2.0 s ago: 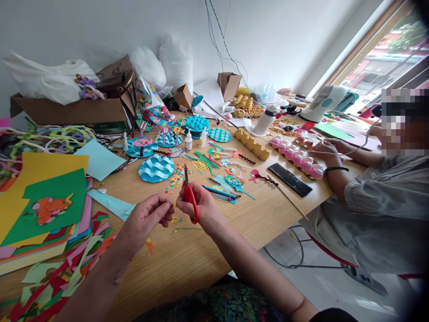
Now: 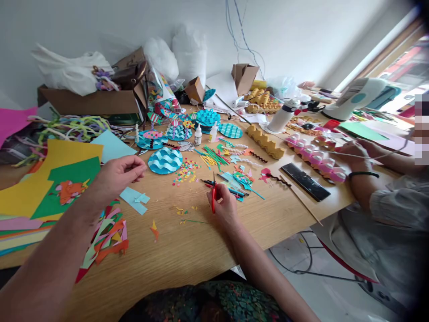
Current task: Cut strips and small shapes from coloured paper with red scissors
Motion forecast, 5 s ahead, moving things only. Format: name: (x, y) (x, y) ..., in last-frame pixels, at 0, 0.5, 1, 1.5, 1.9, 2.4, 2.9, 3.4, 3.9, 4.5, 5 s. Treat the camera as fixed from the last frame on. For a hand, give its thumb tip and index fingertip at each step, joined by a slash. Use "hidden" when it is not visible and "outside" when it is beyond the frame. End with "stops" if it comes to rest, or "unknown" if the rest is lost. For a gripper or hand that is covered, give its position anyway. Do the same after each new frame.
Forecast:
red scissors: (214, 194) (213, 196) (209, 198) (253, 179) (247, 171) (246, 168) (264, 169) (210, 207) (205, 209) (204, 217) (191, 232)
green paper scrap: hidden hidden hidden hidden hidden hidden (254, 182) (198, 215) (193, 214) (181, 199) (178, 194)
left hand: (145, 167)/(144, 170) (113, 207)/(116, 206) (117, 212)/(119, 211) (132, 214)/(139, 211) (151, 223)/(158, 221) (152, 225)/(159, 221) (167, 220)/(170, 215) (196, 208)/(194, 216) (195, 208)/(193, 214) (184, 196)/(183, 201) (180, 193)/(178, 195)
right hand: (210, 193)/(212, 193) (207, 194)/(209, 194) (204, 197)/(206, 196) (250, 182)/(251, 182) (246, 173)/(246, 173) (246, 169)/(247, 171) (250, 170)/(254, 168) (193, 215)/(203, 206) (190, 214)/(198, 207) (191, 214)/(200, 217) (193, 223)/(185, 249)

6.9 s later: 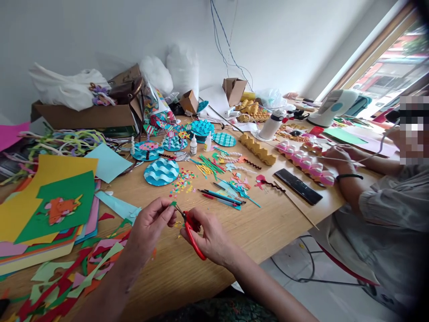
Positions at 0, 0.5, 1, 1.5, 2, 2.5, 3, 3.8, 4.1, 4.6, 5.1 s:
red scissors: (190, 230) (196, 217) (189, 228) (190, 230) (191, 231) (190, 234) (194, 215) (186, 219) (183, 229) stops
green paper scrap: (173, 204) (174, 205) (174, 204) (178, 207) (176, 210) (167, 213) (167, 215) (168, 207) (166, 206) (170, 208) (166, 211)
left hand: (175, 208)/(176, 214) (176, 210)/(179, 206) (175, 208)/(176, 212) (178, 212)/(179, 214) (175, 212)/(176, 213) (168, 212)/(166, 212) (172, 220)/(170, 218) (170, 210)/(169, 214) (169, 210)/(168, 213) (170, 212)/(170, 217) (167, 212)/(167, 214)
right hand: (182, 230)/(190, 230) (187, 214)/(192, 222) (182, 228)/(189, 229) (181, 228)/(192, 233) (180, 231)/(194, 235) (178, 237)/(193, 240) (175, 229)/(185, 219) (176, 221)/(184, 219) (175, 232)/(183, 230) (174, 231)/(186, 231) (173, 233)/(187, 234)

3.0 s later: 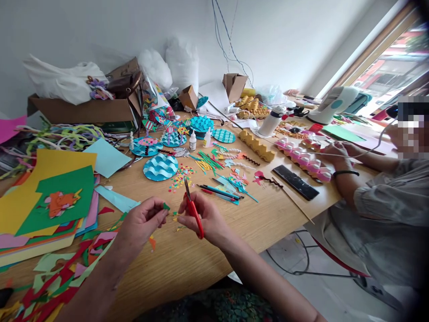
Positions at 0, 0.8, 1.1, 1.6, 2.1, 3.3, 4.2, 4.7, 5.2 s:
red scissors: (192, 207) (185, 212) (182, 221) (183, 222) (184, 224) stops
left hand: (171, 212)/(169, 211) (169, 203)/(168, 207) (168, 203)/(167, 206) (169, 205)/(170, 210) (166, 204)/(167, 207) (170, 206)/(167, 206) (165, 205)/(162, 204) (168, 210)/(168, 212) (166, 209)/(167, 210)
right hand: (175, 220)/(183, 212) (175, 213)/(183, 212) (174, 225)/(182, 222) (174, 223)/(185, 224) (173, 225)/(186, 227) (175, 224)/(183, 225) (173, 227)/(187, 227) stops

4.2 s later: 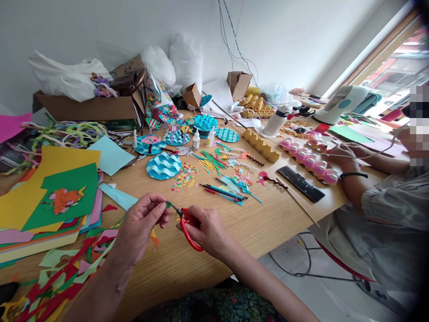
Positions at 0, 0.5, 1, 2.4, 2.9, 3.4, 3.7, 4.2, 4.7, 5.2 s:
red scissors: (187, 224) (186, 224) (188, 225) (188, 202) (185, 221) (182, 222) (183, 223) stops
green paper scrap: (168, 205) (170, 207) (168, 206) (175, 211) (166, 204) (167, 202) (167, 202) stops
left hand: (169, 204)/(166, 203) (171, 210)/(172, 212) (170, 208)/(171, 209) (171, 208)/(176, 212) (167, 206)/(167, 207) (167, 206)/(168, 206) (168, 206)/(169, 207) (167, 206)/(167, 207) stops
right hand: (177, 226)/(190, 227) (176, 226)/(189, 226) (177, 226)/(191, 227) (177, 210)/(184, 204) (177, 220)/(184, 221) (176, 223)/(185, 225) (178, 223)/(187, 226) stops

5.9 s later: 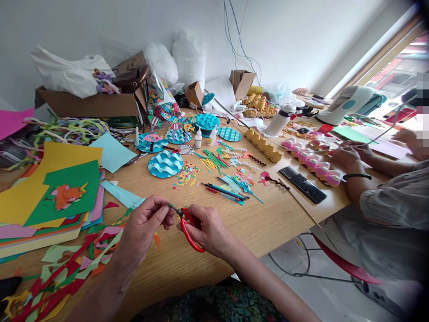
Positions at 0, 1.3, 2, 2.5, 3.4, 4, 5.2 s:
red scissors: (188, 225) (194, 204) (190, 195) (196, 180) (195, 201) stops
small green paper piece: hidden hidden hidden (190, 213) (190, 213) (190, 213) (182, 204)
left hand: (171, 207)/(170, 208) (170, 206)/(167, 206) (170, 203)/(174, 207) (174, 212)/(174, 216) (174, 216)/(177, 216) (174, 213)/(176, 211) (181, 206)/(181, 209)
right hand: (181, 225)/(191, 227) (177, 217)/(186, 207) (176, 205)/(184, 198) (195, 187)/(196, 186) (197, 204)/(196, 201) (195, 208)/(194, 205) (186, 205)/(191, 200)

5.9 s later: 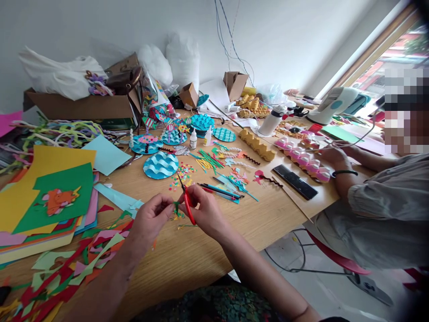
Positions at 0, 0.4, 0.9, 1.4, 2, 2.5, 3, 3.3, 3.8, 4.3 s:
red scissors: (186, 200) (190, 200) (184, 225) (180, 219) (181, 222) (182, 222) (183, 223) (184, 225) stops
small green paper piece: (176, 207) (176, 205) (162, 194) (169, 195) (169, 199) (164, 200) (163, 199) (165, 203) (166, 204) (168, 206)
left hand: (176, 206)/(175, 209) (176, 208)/(177, 210) (160, 197)/(159, 198) (167, 198)/(166, 198) (165, 200)/(164, 200) (163, 199)/(162, 200) (166, 201)/(164, 201) (169, 204)/(169, 205) (169, 206)/(169, 207) (171, 207)/(171, 211)
right hand: (179, 207)/(183, 204) (175, 208)/(185, 202) (177, 223)/(185, 226) (171, 216)/(178, 220) (172, 219)/(184, 226) (172, 222)/(184, 229) (173, 223)/(184, 229) (174, 223)/(184, 228) (174, 224)/(183, 228) (176, 225)/(188, 229)

